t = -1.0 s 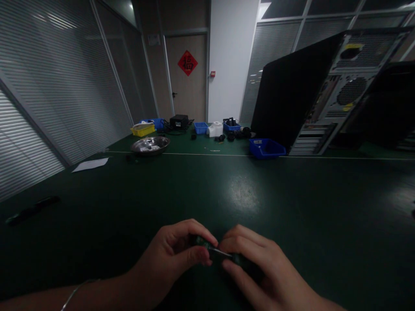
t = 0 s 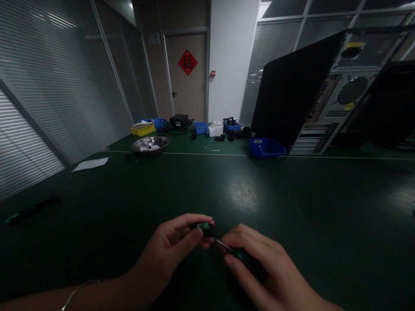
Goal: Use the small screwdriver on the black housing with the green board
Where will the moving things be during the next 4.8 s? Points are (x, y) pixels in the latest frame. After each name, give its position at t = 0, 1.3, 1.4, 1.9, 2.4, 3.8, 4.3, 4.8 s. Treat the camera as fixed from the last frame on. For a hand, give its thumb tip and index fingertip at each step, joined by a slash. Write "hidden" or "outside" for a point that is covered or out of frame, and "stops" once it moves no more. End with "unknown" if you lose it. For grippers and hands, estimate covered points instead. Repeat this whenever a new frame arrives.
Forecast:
small green-handled screwdriver: (237, 253) hidden hidden hidden (242, 244) (234, 253) (235, 254) (250, 235)
small black housing: (205, 230) (204, 242) (205, 244) (206, 245) hidden (215, 258) (214, 255) (211, 244)
small green circuit board: (204, 227) hidden hidden hidden hidden hidden hidden (224, 233)
left hand: (206, 228)/(214, 225) (214, 254)/(211, 242) (215, 255)/(212, 245) (215, 249)/(211, 240) (216, 264)/(224, 271) (211, 278)/(220, 246) (214, 269)/(212, 226) (216, 265)/(215, 221)
right hand: (229, 259)/(215, 258) (234, 259)/(211, 255) (234, 258)/(211, 256) (230, 258)/(209, 252) (234, 246)/(217, 230) (229, 256)/(221, 259) (227, 257)/(221, 260) (231, 234)/(229, 243)

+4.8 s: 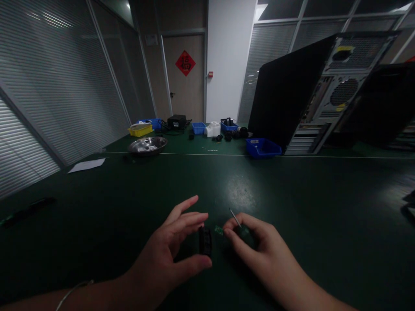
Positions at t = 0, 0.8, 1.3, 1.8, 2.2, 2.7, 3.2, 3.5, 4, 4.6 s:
small green-handled screwdriver: (244, 232) (238, 238) (234, 243) (229, 248) (228, 248) (230, 243) (230, 242) (225, 250) (225, 253) (230, 253)
small black housing: (206, 242) (202, 236) (200, 244) (199, 246) (199, 247) (199, 247) (207, 239) (207, 242) (206, 241) (205, 249)
small green circuit board: (219, 231) (214, 240) (210, 247) (206, 249) (206, 251) (205, 252) hidden hidden hidden hidden
left hand: (211, 262)/(210, 219) (211, 260)/(211, 224) (212, 262)/(206, 242) (213, 262)/(208, 250) (213, 264)/(209, 251) (215, 266)/(211, 253) (211, 245)/(216, 230) (212, 249)/(217, 238) (212, 250)/(215, 242) (207, 254)/(219, 251)
right hand: (226, 232)/(224, 240) (217, 240)/(218, 250) (217, 246)/(218, 255) (215, 254)/(214, 261) (215, 253)/(214, 264) (216, 252)/(215, 255) (219, 253)/(217, 247) (219, 262)/(212, 247) (221, 260)/(212, 246) (223, 259)/(214, 247)

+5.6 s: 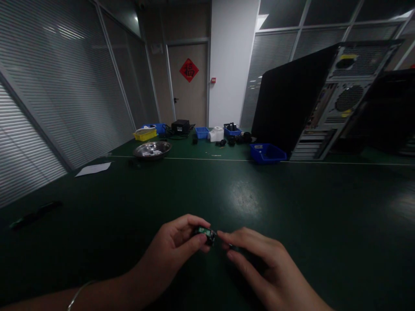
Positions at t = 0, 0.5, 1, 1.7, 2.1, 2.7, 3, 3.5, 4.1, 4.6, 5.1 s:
small green-handled screwdriver: (236, 249) (236, 253) (237, 252) (239, 252) (241, 252) (238, 254) (234, 267) (233, 254) (236, 258) stops
small black housing: (205, 236) (206, 240) (206, 240) (208, 245) (203, 236) (208, 243) (208, 237) (206, 241) (209, 246) stops
small green circuit board: (205, 232) (206, 237) (206, 236) (206, 241) (201, 232) (204, 236) (205, 238) (206, 241) (210, 245) (208, 243) (206, 242)
left hand: (209, 236)/(212, 230) (212, 242)/(214, 234) (212, 242)/(213, 234) (213, 244)/(213, 238) (208, 236)/(210, 233) (215, 255)/(207, 223) (211, 243)/(207, 226) (208, 240)/(218, 236) (211, 254)/(215, 241) (215, 250)/(215, 239) (214, 254)/(215, 241)
right hand: (230, 256)/(212, 242) (229, 257)/(209, 244) (229, 256)/(209, 239) (229, 263)/(207, 246) (235, 260)/(215, 244) (231, 264)/(215, 255) (230, 279)/(211, 267) (231, 264)/(212, 248) (232, 265)/(213, 255) (233, 263)/(213, 251) (231, 264)/(211, 255)

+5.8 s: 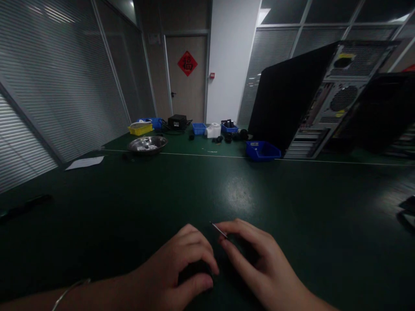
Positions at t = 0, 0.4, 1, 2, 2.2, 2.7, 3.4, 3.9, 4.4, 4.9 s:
small green-handled screwdriver: (231, 239) (228, 242) (229, 256) (234, 259) (233, 269) (236, 252) (226, 251) (225, 253) (226, 256) (226, 262)
small black housing: (202, 259) (204, 271) (201, 252) (207, 255) (208, 257) (202, 245) (202, 238) (200, 238) (199, 235) (201, 242)
small green circuit board: (208, 257) (214, 269) (214, 269) (213, 258) (214, 263) hidden hidden hidden hidden hidden
left hand: (209, 285)/(223, 282) (215, 295)/(215, 256) (199, 267)/(212, 236) (213, 281)/(216, 251) (213, 272)/(214, 255) (206, 245)/(217, 234) (199, 231)/(211, 230) (207, 247)/(212, 231) (203, 231)/(206, 229) (205, 238)/(207, 238)
right hand: (223, 242)/(212, 234) (223, 249)/(215, 248) (225, 279)/(216, 267) (221, 266)/(227, 275) (219, 273)/(225, 284) (224, 255)/(222, 261) (222, 262)/(210, 250) (222, 265)/(209, 252) (225, 264)/(208, 251) (225, 270)/(207, 258)

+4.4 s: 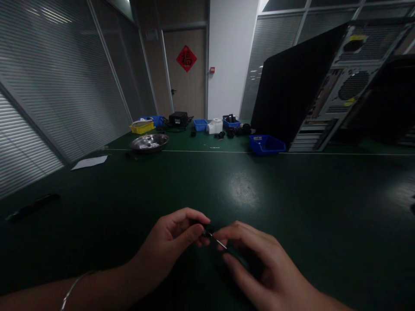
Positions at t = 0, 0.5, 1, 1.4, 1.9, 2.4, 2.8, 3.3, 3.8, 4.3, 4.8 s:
small green-handled screwdriver: (231, 251) (231, 257) (228, 257) (230, 256) (233, 246) (231, 250) (231, 254) (232, 252) (235, 242) (235, 249) (236, 249)
small black housing: (203, 230) (205, 237) (205, 230) (206, 226) (203, 221) (203, 224) (204, 234) (202, 229) (206, 252) (203, 263) (207, 250)
small green circuit board: hidden hidden hidden hidden hidden hidden hidden hidden (220, 274) (220, 274) (221, 260)
left hand: (206, 226)/(210, 224) (209, 233)/(211, 233) (209, 233)/(212, 222) (207, 230)/(209, 221) (206, 225)/(209, 218) (205, 227)/(203, 217) (206, 232)/(208, 229) (204, 225)/(207, 220) (215, 266)/(218, 254) (215, 300)/(220, 261) (215, 276)/(215, 243)
right hand: (230, 258)/(212, 246) (230, 264)/(212, 252) (229, 268)/(209, 248) (230, 269)/(210, 244) (232, 254)/(215, 238) (230, 256)/(212, 246) (232, 260)/(210, 247) (230, 256)/(212, 247) (230, 243)/(218, 235) (236, 283)/(218, 260) (231, 275)/(223, 259)

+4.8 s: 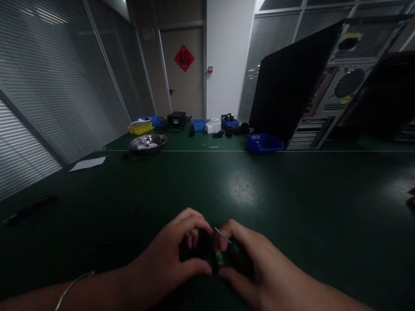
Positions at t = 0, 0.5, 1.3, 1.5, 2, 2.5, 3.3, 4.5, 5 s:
small green-handled screwdriver: (234, 247) (241, 255) (238, 261) (238, 260) (238, 261) (243, 249) (231, 244) (230, 249) (232, 246)
small black housing: (206, 248) (208, 257) (207, 265) (206, 265) (212, 253) (208, 244) (204, 227) (201, 239) (201, 229)
small green circuit board: (220, 258) (218, 259) (215, 266) (214, 267) (218, 258) (211, 244) (201, 226) (199, 238) (201, 229)
left hand: (214, 274)/(214, 241) (219, 292)/(218, 255) (225, 305)/(217, 261) (226, 310)/(217, 264) (222, 265)/(222, 252) (212, 243)/(219, 233) (201, 223)/(210, 220) (207, 246)/(214, 241) (207, 233)/(203, 222)
right hand: (229, 273)/(221, 256) (226, 269)/(229, 266) (221, 278)/(229, 277) (220, 277)/(229, 274) (222, 269)/(223, 273) (232, 259)/(229, 266) (226, 253)/(210, 247) (227, 254)/(218, 266) (227, 251)/(219, 264)

